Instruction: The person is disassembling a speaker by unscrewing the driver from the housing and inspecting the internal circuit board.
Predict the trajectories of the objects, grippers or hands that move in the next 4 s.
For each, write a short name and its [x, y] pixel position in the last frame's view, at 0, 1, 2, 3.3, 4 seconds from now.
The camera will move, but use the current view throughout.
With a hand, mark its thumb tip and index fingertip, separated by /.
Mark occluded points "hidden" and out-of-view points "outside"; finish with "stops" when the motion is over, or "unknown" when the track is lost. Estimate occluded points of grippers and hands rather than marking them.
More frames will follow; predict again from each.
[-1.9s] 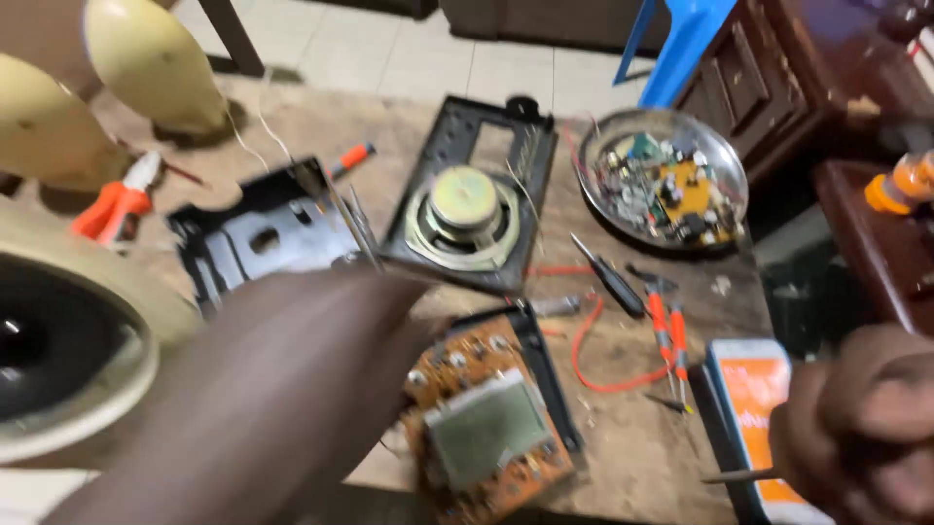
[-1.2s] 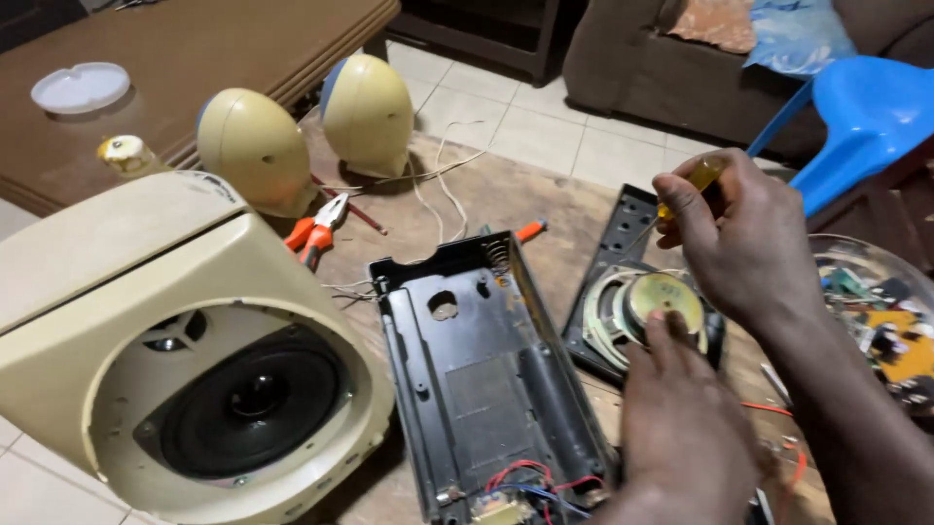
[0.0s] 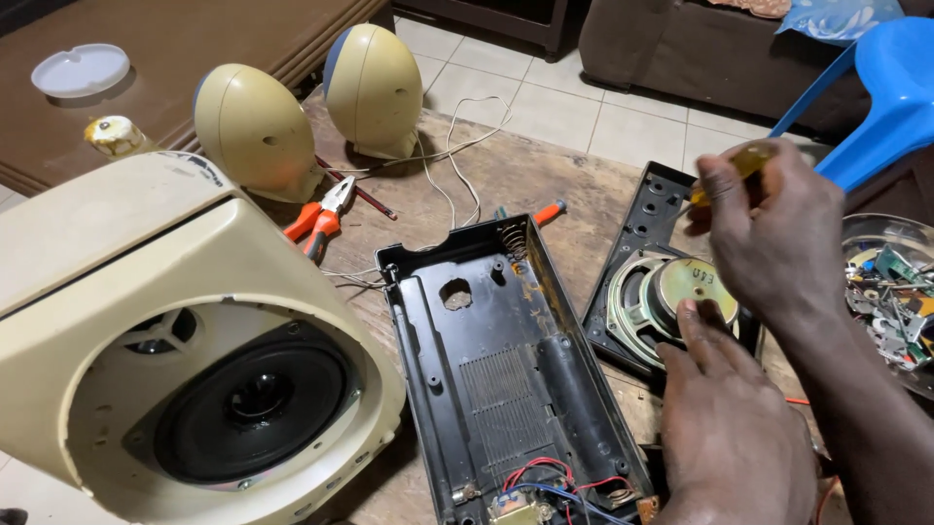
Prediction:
yellow-handled screwdriver: [715, 181] [699, 177] [705, 161] [643, 223] [646, 217]
left hand: [774, 413]/[735, 345] [800, 426]/[733, 338] [803, 430]/[733, 339] [775, 420]/[726, 336] [790, 420]/[730, 337]
right hand: [704, 158]/[717, 173] [682, 172]/[699, 149] [674, 173]/[695, 148] [633, 245]/[666, 250] [628, 253]/[648, 251]

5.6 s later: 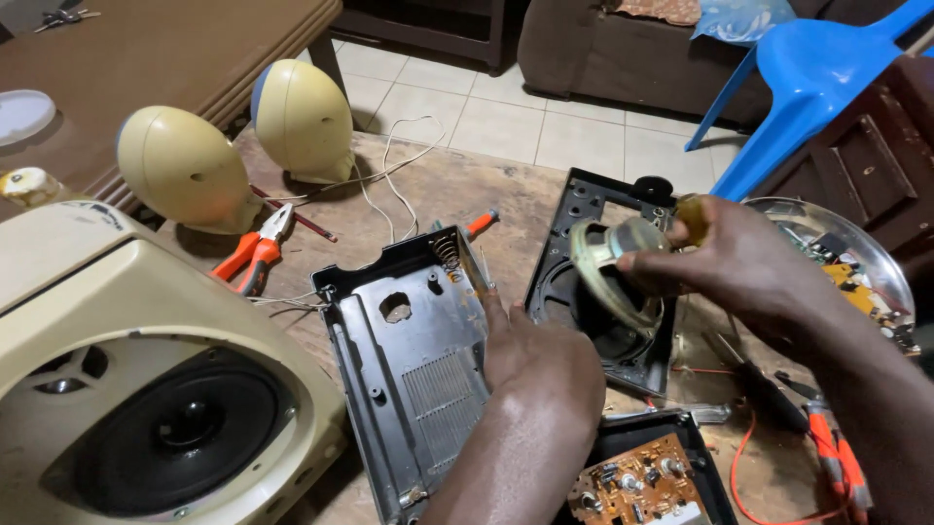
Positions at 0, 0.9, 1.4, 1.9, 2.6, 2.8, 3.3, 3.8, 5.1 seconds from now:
round metal speaker driver: [620, 270] [818, 523] outside outside outside outside outside outside outside
yellow-handled screwdriver: [692, 222] hidden hidden hidden outside outside outside outside outside
orange circuit board with LCD: [642, 493] [642, 493] [642, 493] [642, 493] outside outside outside outside outside
left hand: [591, 399]/[555, 358] [671, 423]/[634, 417] outside outside outside outside outside outside outside

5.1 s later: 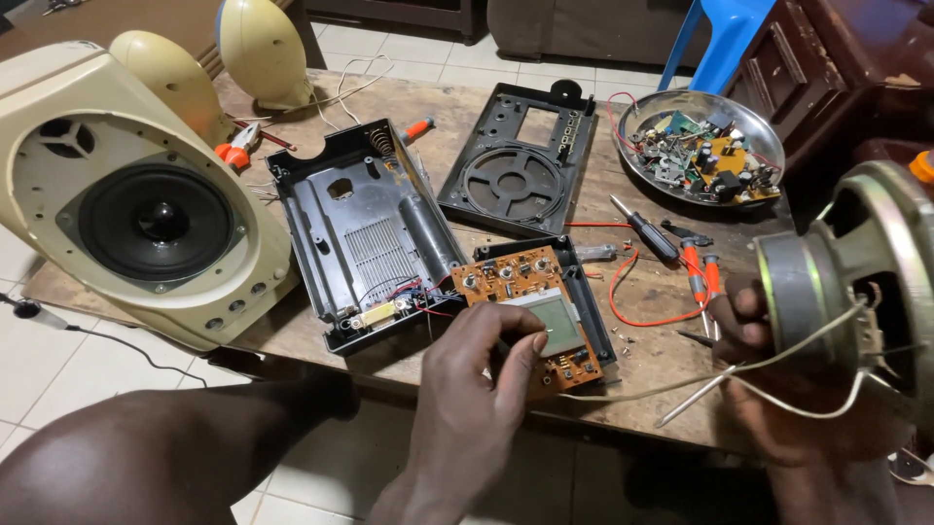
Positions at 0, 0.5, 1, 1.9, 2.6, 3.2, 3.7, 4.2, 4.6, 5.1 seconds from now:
round metal speaker driver: [861, 292] [890, 295] [748, 330] [454, 328] [433, 310] [363, 280] [257, 230] [464, 222] [632, 245] [658, 259]
yellow-handled screwdriver: [708, 389] [736, 386] [661, 408] [789, 335] [688, 312] [697, 305] [636, 306] [621, 260] stops
left hand: [541, 336]/[542, 338] [636, 258]/[632, 242] [580, 260]/[628, 271] [341, 263]/[451, 212] [305, 218]/[407, 153] [245, 178]/[330, 105] [180, 250]/[234, 178] [438, 212]/[416, 153] [658, 273]/[588, 137] [685, 297]/[645, 152]
right hand: [868, 293]/[763, 299] [908, 325]/[816, 287] [821, 301]/[778, 304] [741, 275]/[707, 263] [593, 347]/[583, 316] [653, 336]/[647, 302] [626, 343]/[621, 309] [623, 318]/[604, 284] [758, 293]/[645, 215] [765, 271]/[660, 226]

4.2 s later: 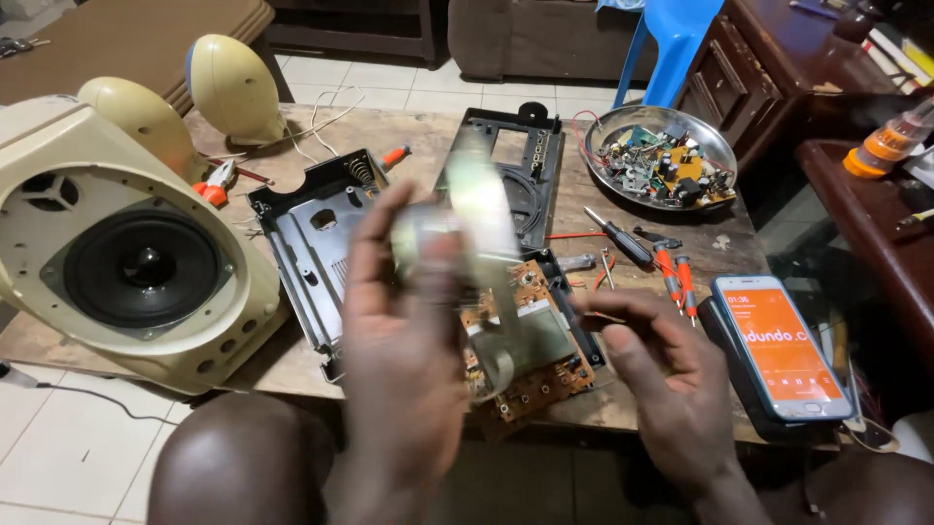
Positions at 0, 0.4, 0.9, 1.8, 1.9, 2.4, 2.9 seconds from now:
round metal speaker driver: [464, 255] [622, 265] [644, 275] [645, 296] [640, 300] [706, 287] [598, 343]
left hand: [440, 249]/[411, 193] [647, 289]/[572, 171] [672, 308]/[625, 180] [672, 334]/[659, 224] [681, 346]/[680, 241] [583, 270]/[569, 305] [553, 297]/[602, 270]
right hand: [617, 332]/[595, 300] [740, 302]/[629, 237] [741, 279]/[642, 244] [723, 287]/[645, 252] [704, 293]/[641, 263] [794, 284]/[744, 256] [684, 306]/[628, 297]

